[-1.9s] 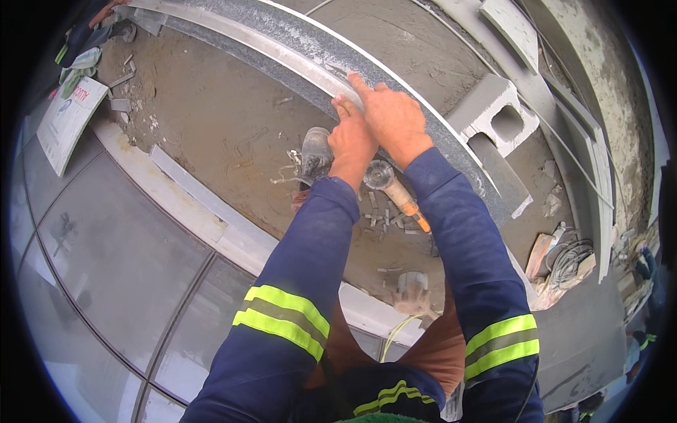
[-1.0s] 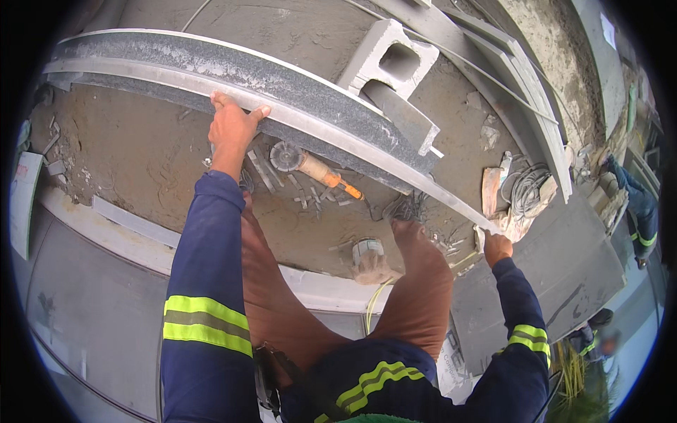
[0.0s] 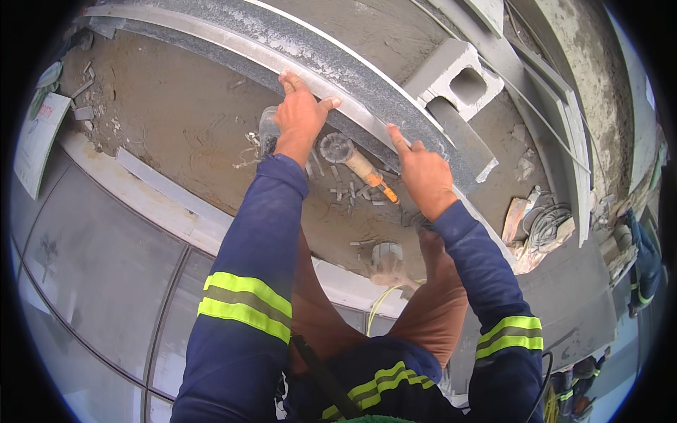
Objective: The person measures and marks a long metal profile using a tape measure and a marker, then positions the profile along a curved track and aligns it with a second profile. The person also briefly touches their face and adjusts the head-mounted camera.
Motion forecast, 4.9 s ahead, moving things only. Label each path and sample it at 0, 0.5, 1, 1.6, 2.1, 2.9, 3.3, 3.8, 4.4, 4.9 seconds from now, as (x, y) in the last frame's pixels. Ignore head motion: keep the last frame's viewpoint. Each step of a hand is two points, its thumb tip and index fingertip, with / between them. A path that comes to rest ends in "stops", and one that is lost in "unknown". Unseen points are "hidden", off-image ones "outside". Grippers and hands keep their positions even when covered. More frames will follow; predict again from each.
long aluminum straightedge profile: (315, 85) (311, 84) (308, 85) (287, 65) (257, 38) (303, 69) (298, 63) (308, 69) (280, 48) (177, 15)
thin metal scribing blade: (381, 121) (478, 207) (472, 209) (308, 64) (178, 8) (220, 19) (262, 38) (318, 64) (161, 1) (166, 4)
left hand: (336, 99)/(281, 73) (330, 99)/(275, 70) (327, 99)/(272, 72) (334, 105)/(288, 76) (351, 103)/(310, 81) (345, 112)/(318, 82) (351, 109)/(307, 79) (346, 107)/(306, 80) (311, 98)/(295, 75) (173, 22)/(149, 14)
right hand: (409, 163)/(394, 129) (489, 241)/(486, 214) (484, 232)/(479, 213) (338, 90)/(322, 62) (199, 9)/(196, 3) (250, 29)/(236, 11) (294, 56)/(282, 35) (348, 93)/(325, 61) (181, 3)/outside (186, 9)/outside

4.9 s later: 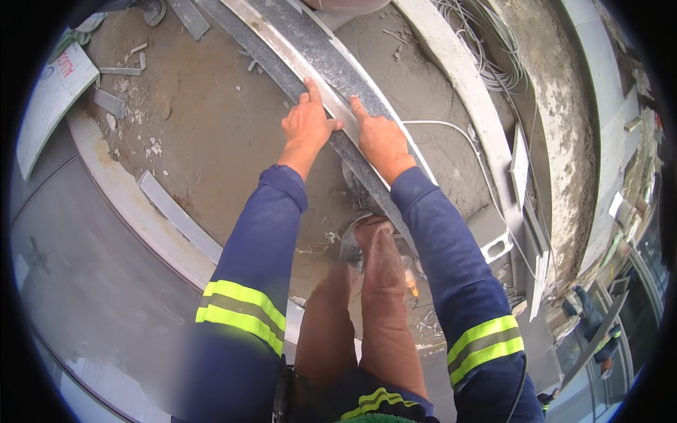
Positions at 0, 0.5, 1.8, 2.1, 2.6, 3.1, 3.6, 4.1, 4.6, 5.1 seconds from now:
long aluminum straightedge profile: (349, 123) (363, 143) (365, 143) (380, 163) (365, 150) (365, 147) (379, 164) (372, 169) (366, 145) (365, 157)
thin metal scribing blade: (344, 98) (387, 157) (365, 125) outside (347, 100) (347, 96) outside (357, 110) (445, 250) (384, 274)
left hand: (340, 125)/(306, 80) (346, 135)/(313, 94) (344, 137)/(319, 100) (352, 143)/(334, 109) (349, 141)/(319, 101) (347, 138)/(321, 101) (348, 139)/(332, 106) (349, 143)/(325, 107) (342, 133)/(305, 90) (312, 201)/(301, 182)
right hand: (371, 132)/(356, 99) (402, 185)/(389, 151) (382, 158)/(372, 124) (268, 8)/outside (363, 126)/(353, 100) (370, 132)/(357, 95) (261, 4)/outside (269, 13)/(269, 12) (449, 287)/(451, 263) (374, 296)/(379, 296)

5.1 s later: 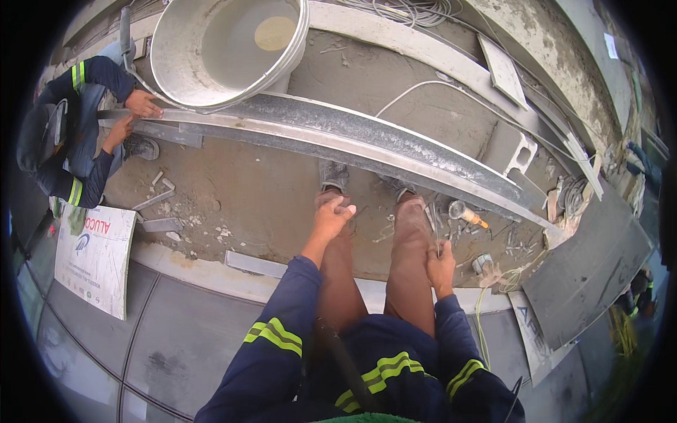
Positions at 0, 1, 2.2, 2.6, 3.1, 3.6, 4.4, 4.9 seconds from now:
long aluminum straightedge profile: (370, 154) (396, 161) (440, 215) (468, 205) (435, 190) (454, 195) (508, 199) (545, 176)
thin metal scribing blade: (434, 227) (472, 195) (515, 236) (561, 225) (560, 192) (560, 210) (554, 197) (585, 196)
left hand: (353, 207)/(340, 197) (359, 254)/(349, 247) (349, 240)/(338, 231) (334, 210)/(327, 204) (353, 159)/(329, 177) (370, 167)/(355, 178) (378, 171)/(365, 169) (463, 108)/(444, 107)
right hand: (433, 247)/(438, 245) (464, 187)/(451, 196) (499, 230)/(488, 232) (549, 220)/(539, 226) (550, 191)/(538, 197) (552, 206)/(543, 211) (543, 199)/(533, 203) (572, 191)/(561, 193)

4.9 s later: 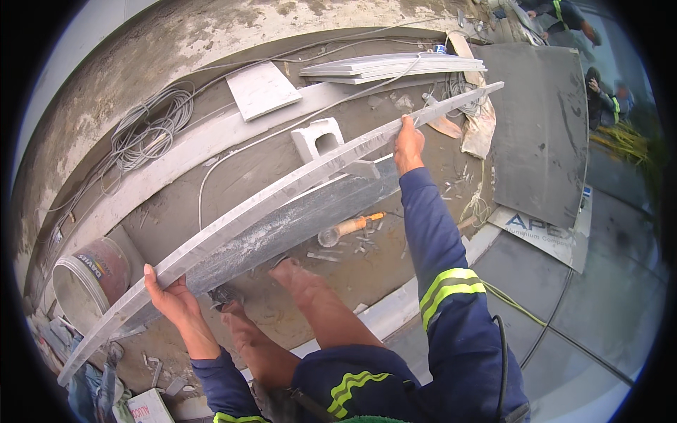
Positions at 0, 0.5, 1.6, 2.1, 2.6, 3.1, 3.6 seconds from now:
long aluminum straightedge profile: (291, 185) (273, 166) (191, 189) (215, 163) (279, 121) stops
thin metal scribing blade: (426, 103) (408, 79) (351, 89) (311, 111) (343, 159) (356, 325) (390, 326)
left hand: (144, 270)/(152, 264) (127, 265)/(136, 259) (152, 196)/(163, 205) (142, 210)/(159, 219) (247, 297)/(240, 297) (291, 352)/(277, 323) (325, 392)/(315, 369)
right hand: (403, 117)/(398, 128) (394, 85)/(389, 99) (327, 95)/(329, 100) (315, 132)/(321, 125) (351, 181)/(356, 168) (355, 341)/(360, 334) (378, 345)/(382, 337)

